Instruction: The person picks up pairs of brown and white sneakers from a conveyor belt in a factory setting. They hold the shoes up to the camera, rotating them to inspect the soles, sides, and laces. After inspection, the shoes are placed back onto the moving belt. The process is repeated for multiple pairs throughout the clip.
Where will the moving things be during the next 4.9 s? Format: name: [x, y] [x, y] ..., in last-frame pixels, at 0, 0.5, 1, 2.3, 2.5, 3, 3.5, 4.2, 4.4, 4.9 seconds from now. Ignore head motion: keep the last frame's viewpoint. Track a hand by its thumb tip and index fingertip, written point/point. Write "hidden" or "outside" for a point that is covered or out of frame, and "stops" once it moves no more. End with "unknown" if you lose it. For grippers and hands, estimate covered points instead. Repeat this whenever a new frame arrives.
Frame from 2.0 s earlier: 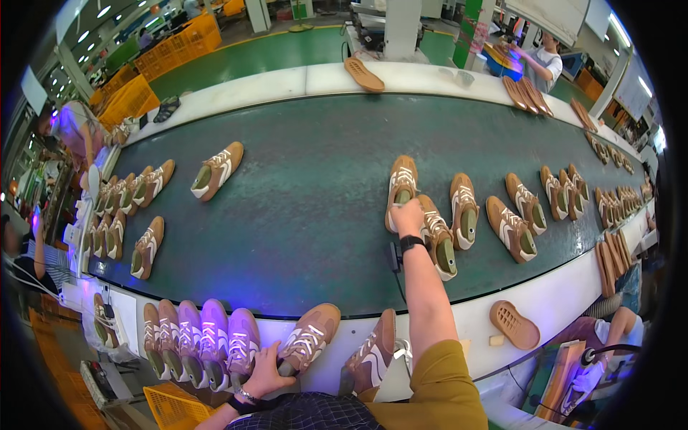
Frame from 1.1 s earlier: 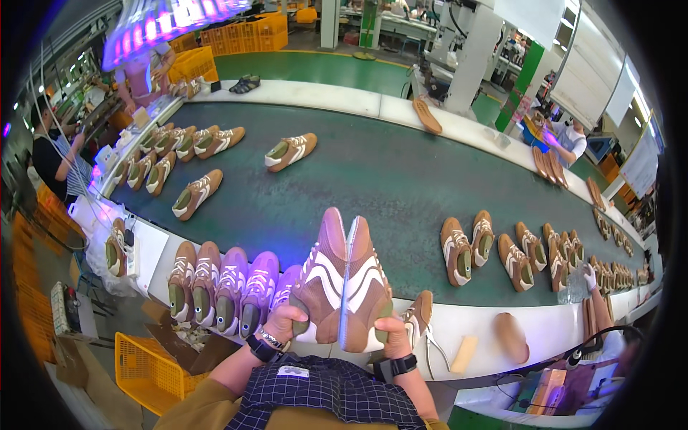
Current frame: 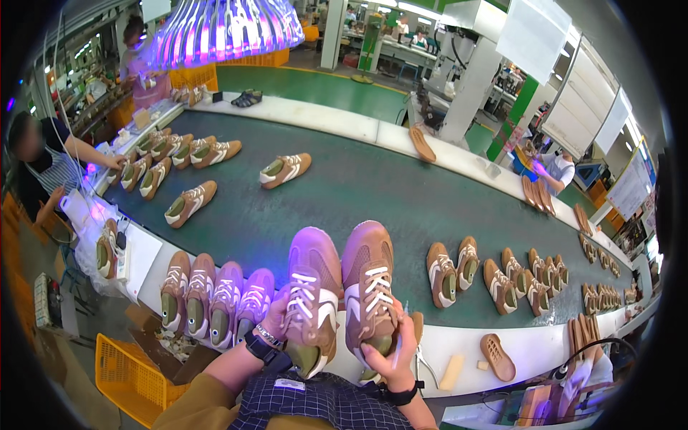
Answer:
brown and white sneaker: [314, 299] [318, 324] [303, 287] [295, 291] [295, 289] [321, 302] [295, 284] [298, 286] [299, 286] [297, 277]
brown and white sneaker: [369, 292] [361, 334] [400, 307] [398, 312] [396, 319] [376, 319] [397, 310] [390, 310] [389, 309] [402, 305]
left hand: [283, 291]/[307, 289] [300, 314]/[320, 314] [289, 283]/[294, 272] [284, 289]/[287, 278] [282, 296]/[299, 283] [306, 295]/[324, 291] [287, 282]/[289, 274] unknown
right hand: [366, 345]/[391, 307] [372, 340]/[357, 330] [420, 309]/[414, 296] [409, 315]/[406, 303] [415, 323]/[403, 303] [393, 320]/[377, 310] [410, 314]/[406, 303] [400, 314]/[396, 305] [400, 313]/[394, 305] [411, 312]/[408, 300]

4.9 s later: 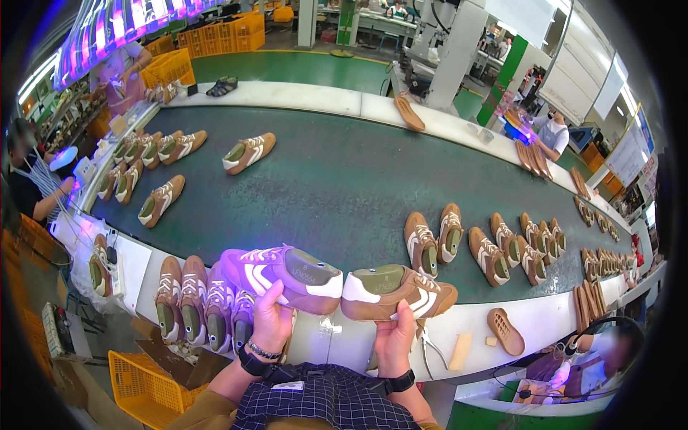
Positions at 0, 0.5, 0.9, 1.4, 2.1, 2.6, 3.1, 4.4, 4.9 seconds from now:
brown and white sneaker: [284, 277] [280, 274] [295, 279] [290, 230] [285, 211] stops
brown and white sneaker: [397, 293] [411, 289] [401, 297] [369, 298] [369, 168] stops
brown and white sneaker: [420, 243] [420, 243] [420, 243] [420, 243] [427, 233] [419, 245] [361, 281] [341, 301] [351, 304]
brown and white sneaker: [449, 232] [449, 232] [449, 232] [449, 232] [449, 232] [449, 232] [451, 227] [406, 289] [399, 311]
left hand: [278, 284]/[278, 267] [277, 282]/[270, 259] [279, 285]/[293, 266] [283, 226]/[296, 225] [295, 282]/[299, 280] [369, 275]/[371, 274] [346, 295]/[360, 287] [322, 324]/[342, 296] [335, 313]/[354, 303]
right hand: [405, 303]/[402, 289] [414, 303]/[416, 285] [423, 304]/[410, 283] [391, 293]/[372, 287] [420, 244]/[435, 242] [422, 259]/[418, 254] [443, 238]/[458, 236] [391, 354]/[434, 287] [420, 334]/[397, 305]

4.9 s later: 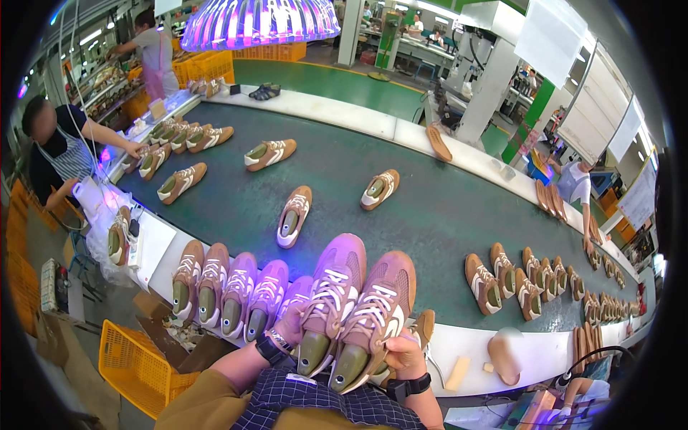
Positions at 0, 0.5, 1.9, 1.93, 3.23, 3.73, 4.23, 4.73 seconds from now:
brown and white sneaker: [331, 303] [322, 275] [317, 277] [317, 277] [319, 275] [320, 269] [346, 294] [327, 218]
brown and white sneaker: [374, 317] [412, 302] [416, 305] [415, 305] [411, 305] [426, 305] [381, 324] [392, 313]
left hand: [315, 309]/[335, 305] [310, 271]/[320, 259] [313, 276]/[318, 269] [313, 276]/[318, 269] [316, 274]/[322, 267] [317, 275]/[318, 260] [329, 289]/[345, 294] [312, 219]/[313, 229]
right hand: [389, 341]/[374, 312] [428, 308]/[426, 293] [424, 311]/[424, 300] [424, 309]/[423, 299] [425, 308]/[419, 300] [431, 310]/[435, 299] [400, 323]/[383, 318] [413, 302]/[395, 298]

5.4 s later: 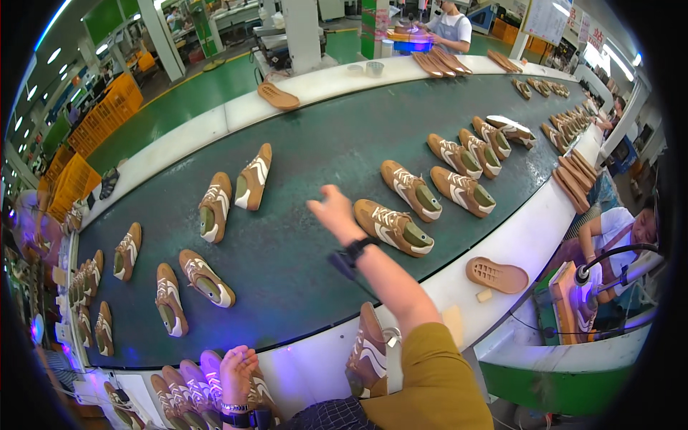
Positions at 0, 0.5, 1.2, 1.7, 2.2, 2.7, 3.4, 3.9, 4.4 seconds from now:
brown and white sneaker: [392, 227] [387, 226] [272, 340] [286, 346] [279, 364] [269, 371] [283, 385] [278, 373] [285, 373]
brown and white sneaker: [411, 189] [411, 189] [408, 186] [392, 240] [320, 360] [297, 379] [331, 369] [326, 357] [332, 377]
left hand: [237, 352]/[243, 348] [283, 334]/[289, 330] [256, 343]/[282, 334] [266, 364]/[298, 336] [258, 389]/[280, 360] [257, 388]/[271, 369] [269, 409]/[287, 374] [271, 395]/[276, 362] [271, 394]/[280, 361]
right hand: [316, 201]/[327, 191] [395, 244]/[401, 234] [413, 198]/[423, 185] [427, 253]/[407, 244] [360, 386]/[343, 346] [327, 389]/[325, 357] [350, 380]/[327, 350] [344, 353]/[327, 342] [325, 351]/[324, 335]

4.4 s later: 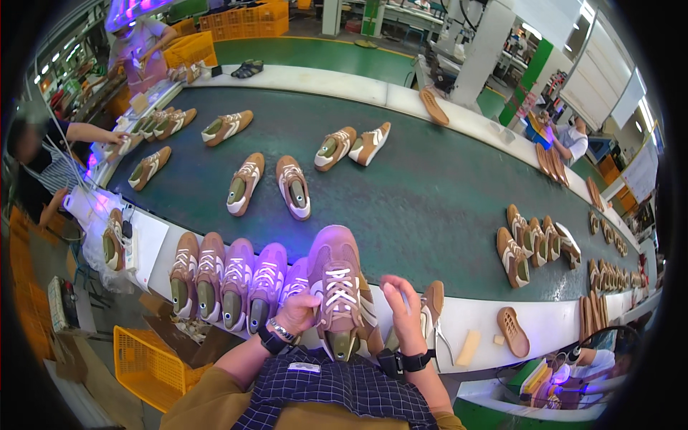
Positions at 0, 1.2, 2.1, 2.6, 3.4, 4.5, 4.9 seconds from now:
brown and white sneaker: [337, 290] [353, 301] [359, 302] [360, 302] [351, 313] [343, 297] [332, 295]
left hand: [317, 299]/[338, 280] [345, 275]/[348, 271] [346, 278]/[351, 264] [356, 286]/[353, 273] [349, 299]/[345, 287] [314, 289]/[348, 292] [305, 279]/[333, 277]
right hand: [385, 288]/[385, 280] [372, 271]/[367, 282] [377, 277]/[375, 283] [381, 274]/[377, 281] [367, 284]/[364, 292] [376, 319]/[389, 309] [366, 325]/[371, 312]

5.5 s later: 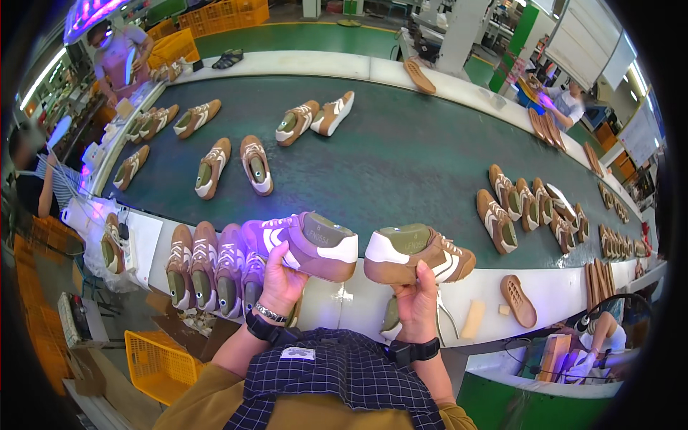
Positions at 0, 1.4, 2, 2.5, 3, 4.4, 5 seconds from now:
brown and white sneaker: [302, 245] [315, 246] [315, 247] [305, 239] [328, 233] [346, 171] [346, 171]
brown and white sneaker: [417, 256] [413, 263] [416, 264] [432, 258] [422, 273] [406, 129] [406, 129]
brown and white sneaker: [497, 221] [497, 221] [497, 221] [497, 221] [497, 221] [497, 214] [456, 199]
left hand: [284, 242]/[296, 228] [296, 245]/[305, 236] [299, 247]/[309, 238] [292, 246]/[295, 229] [304, 220]/[328, 219] [370, 246]/[369, 241] [438, 212]/[434, 209]
right hand: [423, 264]/[416, 247] [417, 269]/[410, 257] [418, 269]/[411, 258] [424, 270]/[430, 250] [432, 284]/[422, 262] [500, 226]/[509, 221] [481, 226]/[473, 215]

